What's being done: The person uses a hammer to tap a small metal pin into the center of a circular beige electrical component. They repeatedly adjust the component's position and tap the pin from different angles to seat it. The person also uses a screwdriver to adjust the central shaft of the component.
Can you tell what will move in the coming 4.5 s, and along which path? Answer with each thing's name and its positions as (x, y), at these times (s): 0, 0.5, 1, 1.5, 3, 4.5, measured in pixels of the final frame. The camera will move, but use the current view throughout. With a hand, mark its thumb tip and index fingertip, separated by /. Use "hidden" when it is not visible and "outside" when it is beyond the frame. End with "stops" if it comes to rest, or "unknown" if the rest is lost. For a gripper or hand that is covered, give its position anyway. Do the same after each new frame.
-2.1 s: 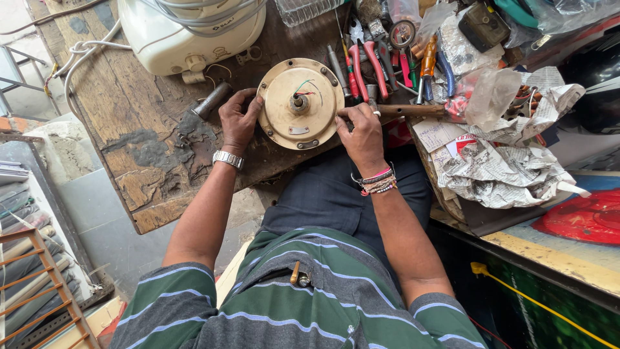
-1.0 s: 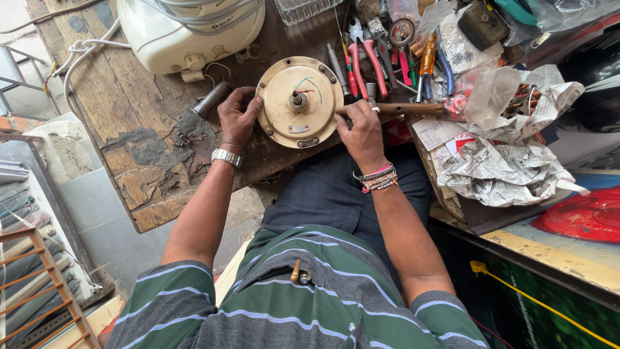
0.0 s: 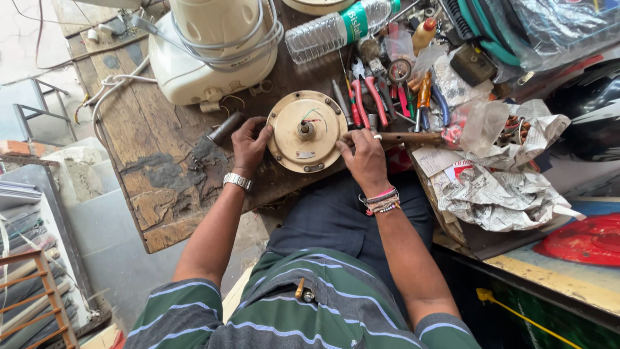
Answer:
left hand: (270, 127)/(266, 120) (270, 126)/(267, 119) (270, 126)/(267, 120) (269, 124)/(265, 119) (178, 171)/(176, 167) (317, 176)/(319, 166)
right hand: (339, 144)/(346, 140) (340, 148)/(343, 137) (341, 144)/(347, 142) (344, 97)/(348, 96) (334, 163)/(341, 154) (320, 175)/(322, 161)

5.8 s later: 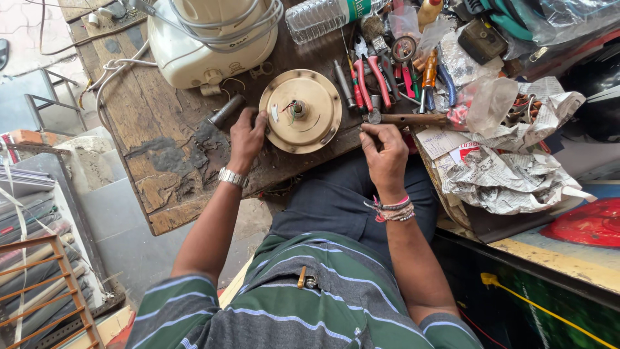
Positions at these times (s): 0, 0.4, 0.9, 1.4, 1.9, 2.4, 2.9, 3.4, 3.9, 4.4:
left hand: (264, 113)/(260, 116) (262, 105)/(258, 95) stops
right hand: (361, 133)/(365, 126) (344, 93)/(346, 84) (336, 93)/(330, 92) (331, 96)/(331, 90) (331, 93)/(330, 88) (327, 96)/(329, 89) (326, 97)/(333, 93) (328, 95)/(333, 91) (333, 105)/(339, 102) (335, 107)/(340, 103)

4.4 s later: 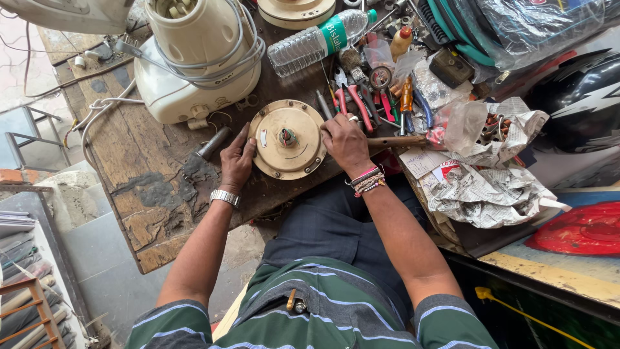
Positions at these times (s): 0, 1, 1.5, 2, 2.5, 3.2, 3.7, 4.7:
dark-handled screwdriver: (357, 75) (357, 75) (356, 60) (357, 60) (402, 50) (334, 110) (341, 104) (325, 101)
right hand: (321, 132)/(326, 128) (339, 114)/(350, 114) (342, 59)/(359, 57) (338, 58)/(363, 59) (394, 54)/(409, 26) (332, 118)/(338, 84) (341, 105)/(351, 69) (325, 110)/(315, 71)

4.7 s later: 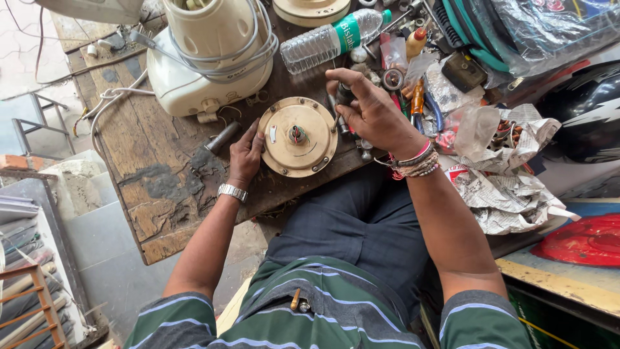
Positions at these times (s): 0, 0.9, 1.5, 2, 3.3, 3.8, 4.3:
dark-handled screwdriver: (342, 102) (345, 109) (344, 110) (344, 110) (351, 95) (345, 85) (350, 81)
right hand: (339, 110)/(332, 70) (334, 106)/(345, 69) (330, 105)/(340, 68) (340, 113)/(331, 81) (342, 103)/(339, 70) (327, 100)/(326, 100) (333, 82)/(332, 87)

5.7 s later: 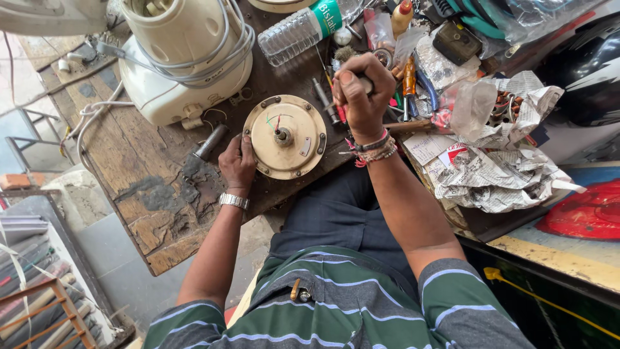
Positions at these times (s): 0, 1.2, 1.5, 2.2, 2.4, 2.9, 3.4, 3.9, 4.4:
dark-handled screwdriver: (355, 91) (323, 91) (327, 88) (333, 91) (315, 93) (304, 71) (297, 77) (309, 79) (312, 78)
right hand: (347, 71)/(345, 78) (333, 56)/(328, 68) (344, 43)/(335, 58) (352, 62)/(345, 72) (312, 57)/(309, 71) (300, 83)/(292, 91) (290, 85)/(290, 89) (314, 47)/(315, 59) (309, 55)/(307, 68)

